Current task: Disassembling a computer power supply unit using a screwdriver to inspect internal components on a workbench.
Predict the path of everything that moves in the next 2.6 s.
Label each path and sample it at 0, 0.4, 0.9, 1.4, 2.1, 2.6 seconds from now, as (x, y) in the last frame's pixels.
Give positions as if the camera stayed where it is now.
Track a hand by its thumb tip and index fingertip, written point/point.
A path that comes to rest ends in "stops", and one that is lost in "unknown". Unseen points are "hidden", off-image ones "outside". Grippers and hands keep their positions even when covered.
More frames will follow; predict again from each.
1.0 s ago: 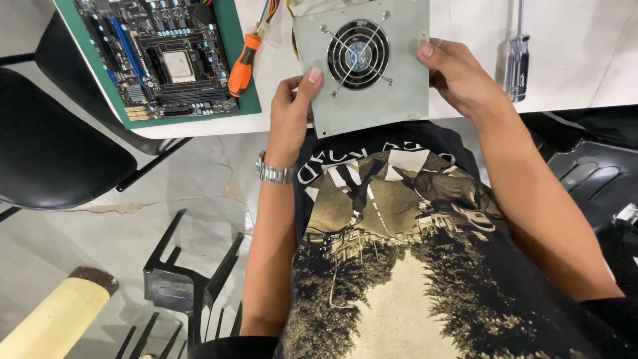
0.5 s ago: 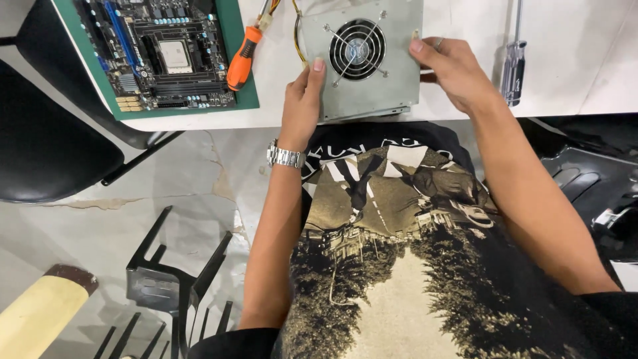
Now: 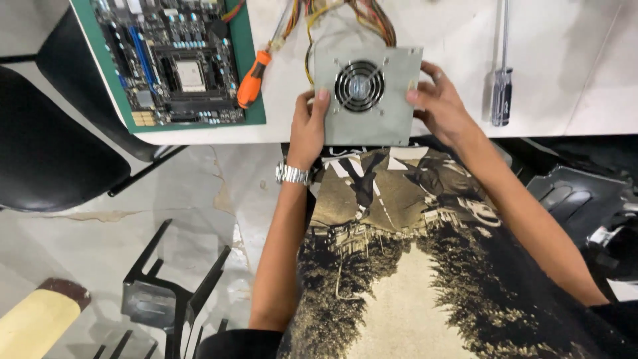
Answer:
grey power supply unit with fan and cables: (365, 96) (367, 109) (367, 101) (367, 95) (369, 89) (354, 103)
left hand: (322, 92)/(319, 92) (328, 99)/(322, 103) (330, 100)/(321, 96) (338, 104)/(310, 77) (337, 90)/(318, 78) (372, 129)/(302, 75)
right hand: (405, 96)/(416, 63) (408, 111)/(414, 77) (410, 99)/(419, 66) (413, 86)/(416, 60) (394, 75)/(412, 62) (403, 87)/(434, 38)

